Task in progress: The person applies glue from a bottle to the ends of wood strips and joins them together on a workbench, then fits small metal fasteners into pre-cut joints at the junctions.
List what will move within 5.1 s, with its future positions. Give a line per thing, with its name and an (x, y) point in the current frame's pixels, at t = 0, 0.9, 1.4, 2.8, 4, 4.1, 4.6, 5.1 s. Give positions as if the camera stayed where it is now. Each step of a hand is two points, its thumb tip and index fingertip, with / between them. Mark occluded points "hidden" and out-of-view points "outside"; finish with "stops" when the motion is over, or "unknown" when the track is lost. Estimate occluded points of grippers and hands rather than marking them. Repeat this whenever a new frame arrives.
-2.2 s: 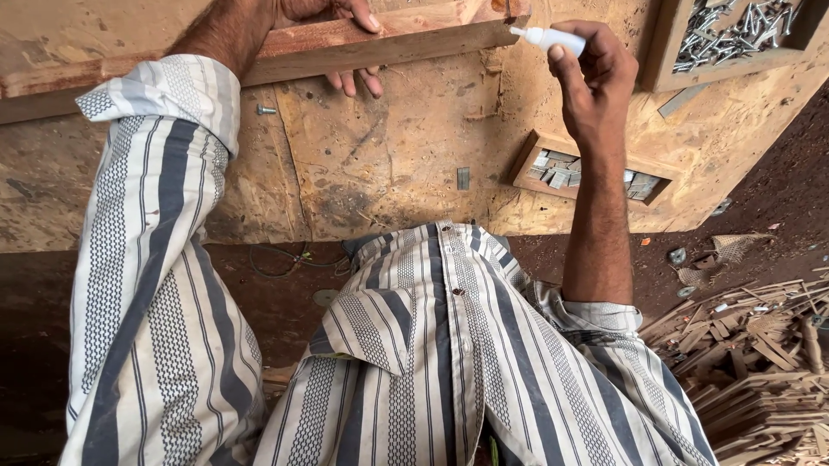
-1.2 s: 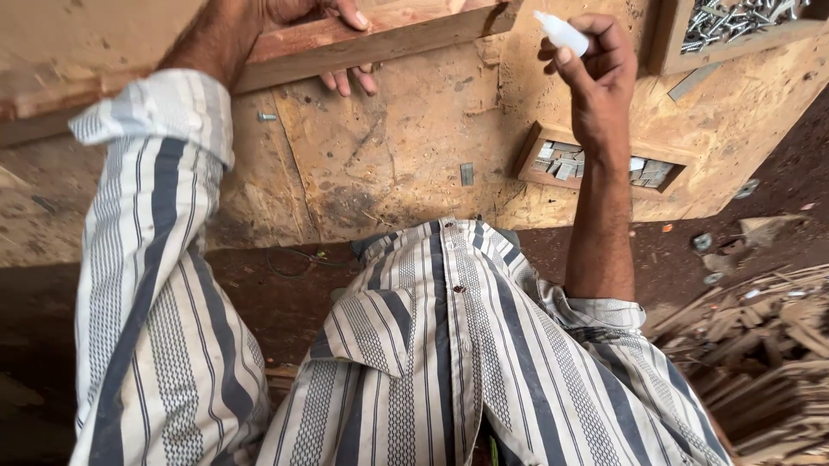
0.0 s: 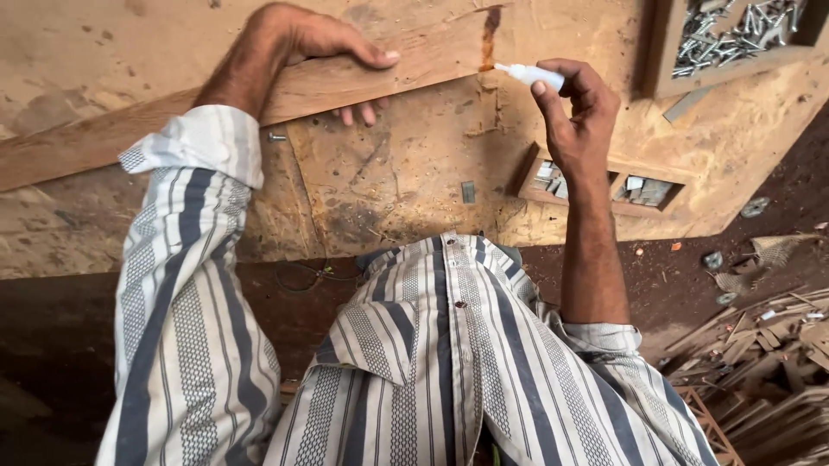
long wooden strip: (278, 96) (282, 96) (287, 96) (253, 120) (263, 118) (259, 116) (269, 118) (275, 128)
small white glue bottle: (535, 76) (527, 66) (574, 80) (538, 88) stops
left hand: (390, 69)/(376, 105) (388, 70)/(372, 101) (387, 85)/(367, 93) (379, 100)/(375, 110) (392, 120)/(375, 123) (388, 119)/(379, 123) (390, 123)/(382, 123) (395, 135)/(372, 130)
right hand: (538, 80)/(542, 64) (540, 71)/(545, 58) (562, 83)/(575, 65) (499, 138)/(485, 130) (520, 47)/(533, 55) (517, 49)/(531, 53) (497, 71)/(529, 12) (512, 78)/(533, 9)

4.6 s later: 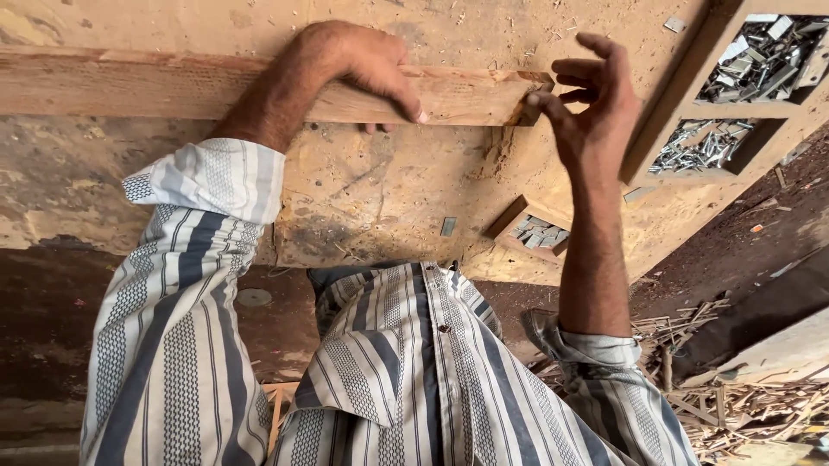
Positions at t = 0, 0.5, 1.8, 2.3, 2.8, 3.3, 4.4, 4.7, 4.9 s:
long wooden strip: (259, 85) (264, 97) (279, 83) (286, 92) (276, 97) (284, 100) (291, 108) (290, 110) (298, 113)
left hand: (410, 118)/(391, 111) (407, 128)/(379, 117) (411, 108)/(376, 84) (407, 111)/(386, 89) (406, 118)/(398, 88) (409, 123)/(401, 90) (411, 129)/(398, 98) (407, 125)/(397, 93) (409, 128)/(395, 105)
right hand: (529, 85)/(578, 38) (543, 97)/(573, 31) (487, 173)/(502, 140) (509, 160)/(506, 162) (565, 98)/(592, 110) (554, 109)/(577, 89) (548, 99)/(561, 70) (556, 112)/(577, 77) (555, 115)/(585, 76)

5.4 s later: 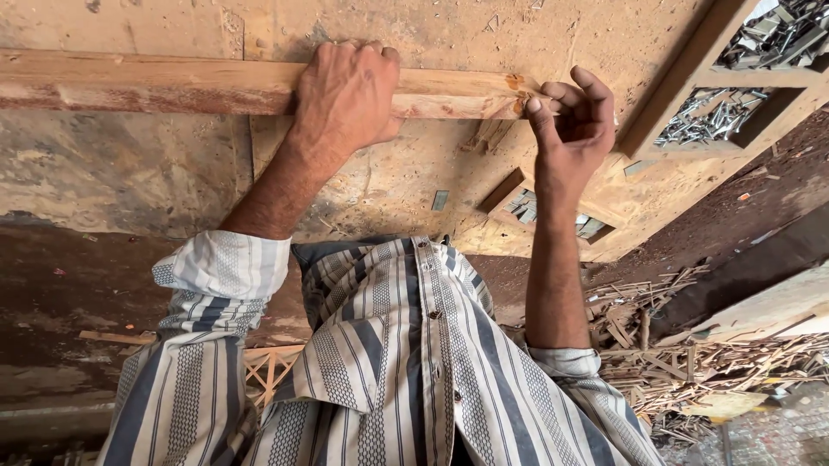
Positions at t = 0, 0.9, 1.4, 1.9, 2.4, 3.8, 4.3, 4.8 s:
long wooden strip: (266, 87) (263, 87) (263, 92) (266, 88) (266, 89) (207, 97) (219, 93) (210, 45)
small white glue bottle: hidden (627, 110) (627, 110) (627, 110) (627, 110) (627, 110) (620, 78) (554, 161)
left hand: (385, 102)/(368, 78) (379, 103)/(363, 79) (383, 108)/(365, 72) (380, 106)/(363, 64) (387, 112)/(363, 65) (381, 80)/(355, 42) (375, 80)/(358, 36) (376, 48)/(362, 13)
right hand: (535, 101)/(573, 72) (527, 104)/(566, 73) (520, 106)/(561, 72) (527, 110)/(566, 74) (526, 105)/(570, 64) (520, 67)/(549, 46) (559, 34)/(582, 14) (526, 114)/(527, 108)

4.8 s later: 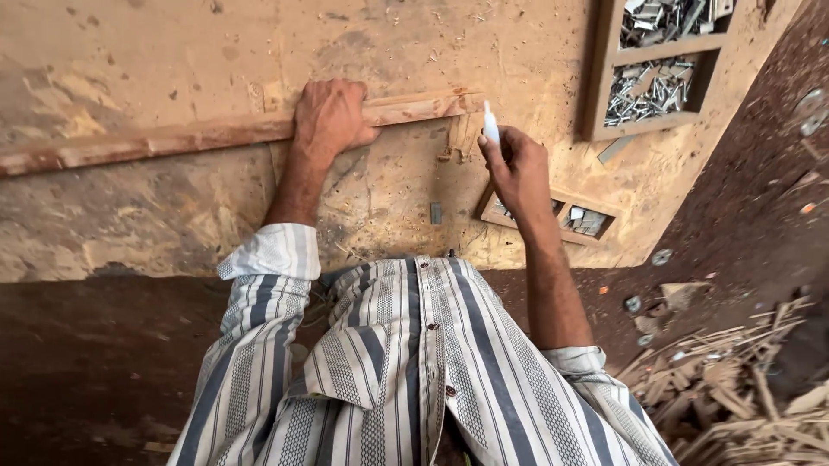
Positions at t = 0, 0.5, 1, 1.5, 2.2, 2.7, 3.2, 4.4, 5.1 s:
long wooden strip: (246, 131) (241, 125) (244, 122) (247, 122) (248, 124) (233, 134) (222, 131) (243, 122) (233, 120)
small white glue bottle: (491, 128) (468, 129) (468, 124) (475, 122) (477, 126) (511, 134) (518, 129) (509, 108) (509, 108)
left hand: (368, 124)/(355, 102) (368, 119)/(351, 101) (371, 121)/(350, 102) (373, 124)/(353, 103) (375, 124)/(352, 105) (361, 131)/(347, 103) (379, 132)/(335, 68) (380, 127)/(340, 76) (380, 125)/(336, 76)
right hand: (485, 140)/(487, 140) (480, 132)/(484, 137) (482, 127)/(491, 126) (486, 123)/(498, 121) (484, 126)/(495, 123) (509, 142)/(515, 135) (510, 134)/(520, 119) (450, 177)/(465, 149) (447, 180)/(431, 161)

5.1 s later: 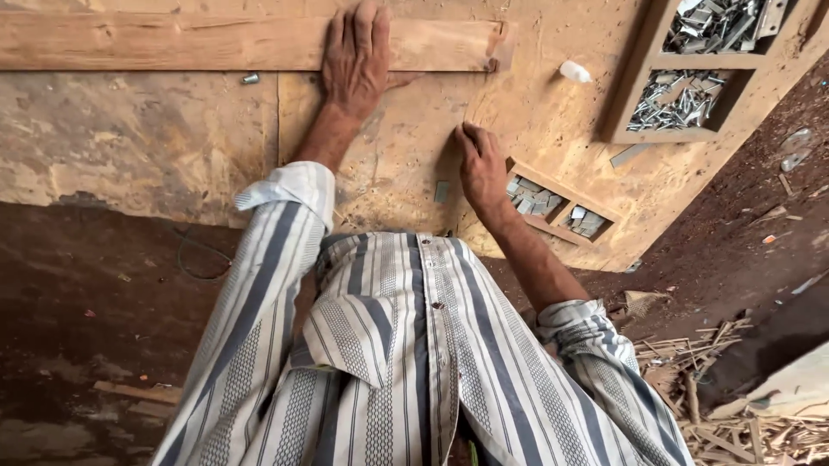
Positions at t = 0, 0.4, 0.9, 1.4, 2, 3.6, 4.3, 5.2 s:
long wooden strip: (256, 43) (267, 42) (264, 50) (280, 61) (299, 70) (300, 74) (285, 69) (287, 45)
left hand: (412, 79)/(380, 12) (416, 92)/(385, 17) (417, 99)/(388, 26) (412, 104)/(388, 26) (411, 109)/(389, 40) (408, 109)/(387, 40) (407, 103)/(381, 36) (418, 92)/(387, 27)
right hand: (473, 149)/(461, 126) (478, 146)/(472, 140) (515, 48)/(526, 54) (502, 61)/(518, 61) (509, 57)/(543, 50) (496, 68)/(530, 49) (506, 76)/(536, 56) (490, 59)/(535, 38)

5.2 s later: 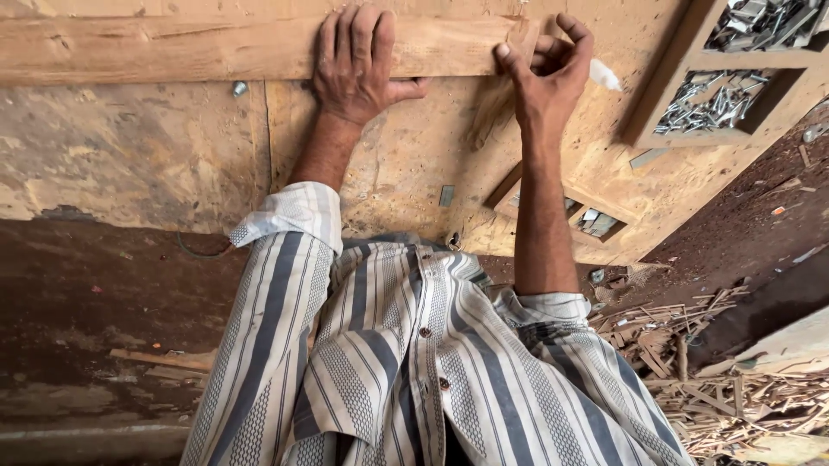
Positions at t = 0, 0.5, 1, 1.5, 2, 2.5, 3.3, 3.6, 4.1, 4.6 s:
long wooden strip: (269, 49) (259, 47) (263, 42) (261, 35) (256, 30) (261, 30) (265, 27) (265, 24) (267, 24) (273, 28)
left hand: (422, 85)/(382, 19) (428, 91)/(384, 15) (429, 86)/(386, 7) (429, 82)/(389, 4) (425, 77)/(384, 4) (424, 81)/(384, 7) (427, 71)/(387, 3) (427, 69)/(386, 1) (426, 76)/(388, 1) (424, 76)/(386, 1)
right hand: (504, 48)/(559, 19) (534, 25)/outside (519, 19)/outside (535, 17)/outside (513, 25)/outside (508, 28)/outside (524, 23)/outside (521, 20)/outside (504, 65)/(562, 13) (521, 57)/(566, 12)

